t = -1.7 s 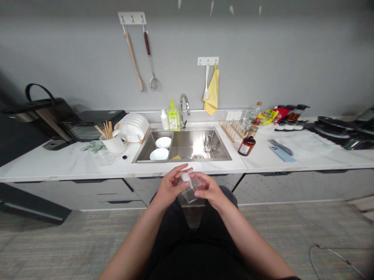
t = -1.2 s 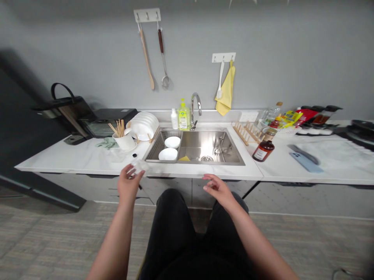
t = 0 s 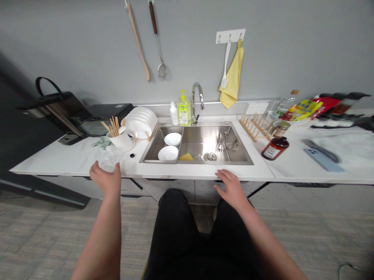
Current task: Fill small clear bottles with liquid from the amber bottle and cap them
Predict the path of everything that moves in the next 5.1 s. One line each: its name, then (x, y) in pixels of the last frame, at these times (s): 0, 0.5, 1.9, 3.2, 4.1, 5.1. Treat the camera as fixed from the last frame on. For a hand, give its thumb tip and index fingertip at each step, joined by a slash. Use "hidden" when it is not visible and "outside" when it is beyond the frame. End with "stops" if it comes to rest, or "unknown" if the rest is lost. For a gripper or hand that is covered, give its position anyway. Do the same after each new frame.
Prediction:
amber bottle with white label: (275, 149) (275, 149) (229, 189) (223, 209) (217, 215) (221, 240)
small black screw cap: (132, 156) hidden (215, 175) (223, 205) (220, 214) (221, 222)
left hand: (119, 163)/(98, 161) (138, 157)/(136, 150) (216, 180)/(211, 175) (224, 207)/(224, 207) (215, 215)/(227, 207) (227, 235)/(227, 215)
right hand: (217, 185)/(214, 174) (222, 183)/(220, 173) (219, 200)/(227, 177) (212, 219)/(219, 194) (208, 230)/(214, 200) (219, 276)/(207, 217)

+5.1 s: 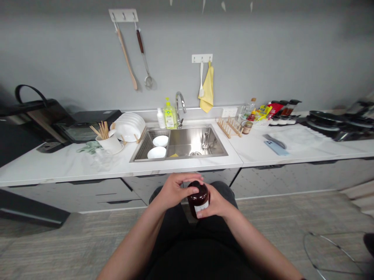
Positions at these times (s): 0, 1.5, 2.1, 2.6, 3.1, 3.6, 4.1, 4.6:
small clear bottle: (103, 161) (103, 161) (103, 161) (103, 161) (108, 166) (193, 184) (192, 182) (190, 186)
white pump cap with tube: hidden hidden hidden hidden (107, 163) (190, 174) (185, 176) (185, 178)
amber bottle with white label: (199, 199) (122, 151) stops
small black screw cap: (197, 184) (115, 141) hidden hidden hidden hidden hidden hidden
left hand: (200, 189)/(201, 180) (124, 140)/(118, 138) (155, 157)/(152, 163) (127, 154)/(123, 155) (136, 160)/(129, 157) (190, 183)/(191, 170) (193, 180)/(188, 167) (192, 183)/(187, 164)
right hand: (196, 219)/(189, 188) (210, 151)/(212, 155) (214, 153)/(217, 157) (214, 154)/(217, 158) (212, 152)/(216, 157) (194, 193)/(191, 172) (187, 195)/(189, 174) (188, 199)/(188, 176)

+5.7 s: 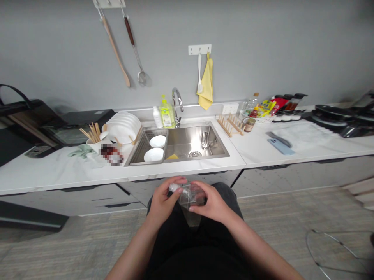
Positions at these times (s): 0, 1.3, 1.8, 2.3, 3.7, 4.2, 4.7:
small clear bottle: (192, 195) (195, 193) (195, 187) (201, 181) (209, 160) stops
white pump cap with tube: (174, 188) (172, 189) (144, 189) (96, 173) hidden hidden (106, 164)
amber bottle with white label: (112, 154) (112, 154) (112, 154) (112, 154) (112, 154) (123, 156) (134, 159)
left hand: (181, 188)/(182, 177) (175, 188)/(174, 188) (148, 188)/(146, 186) (106, 168)/(101, 173) (121, 170)/(113, 168) unknown
right hand: (190, 208)/(189, 183) (194, 203)/(191, 182) (193, 196)/(193, 178) (198, 187)/(201, 171) (211, 166)/(217, 148) (217, 171)/(218, 162) (224, 163)/(226, 157)

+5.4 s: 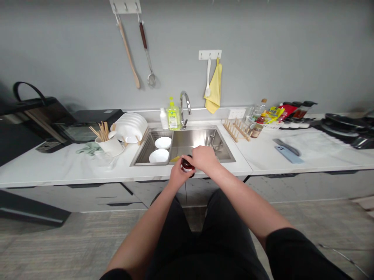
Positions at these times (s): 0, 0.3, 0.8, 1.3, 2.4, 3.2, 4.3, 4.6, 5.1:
small clear bottle: (213, 164) (213, 164) (213, 164) (213, 164) (213, 164) (213, 164) (213, 164) (210, 153) (198, 151)
amber bottle with white label: (187, 166) (187, 165) (187, 165) (188, 164) (188, 166) (187, 165) (186, 157) (185, 155) (182, 146)
small black screw cap: (189, 157) (188, 156) (189, 155) (189, 155) (187, 157) hidden (238, 154) stops
right hand: (181, 156)/(194, 157) (182, 156)/(190, 156) (186, 156)/(190, 154) (189, 158)/(185, 154) (189, 157)/(182, 160) (239, 153)/(241, 153) (210, 171)/(212, 155) (206, 159)/(210, 147) (196, 155)/(198, 145)

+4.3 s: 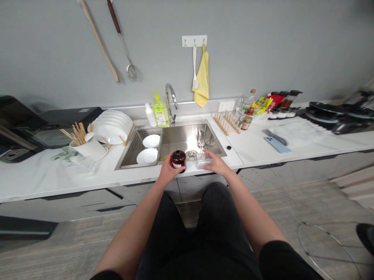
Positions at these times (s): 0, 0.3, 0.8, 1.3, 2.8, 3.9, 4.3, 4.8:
small clear bottle: (203, 160) (200, 149) (188, 147) stops
amber bottle with white label: (175, 155) (175, 153) (171, 143) (174, 146) stops
right hand: (201, 168)/(203, 151) (196, 156)/(199, 143) (186, 152)/(188, 142) (185, 152)/(188, 141) (186, 154)/(187, 143) stops

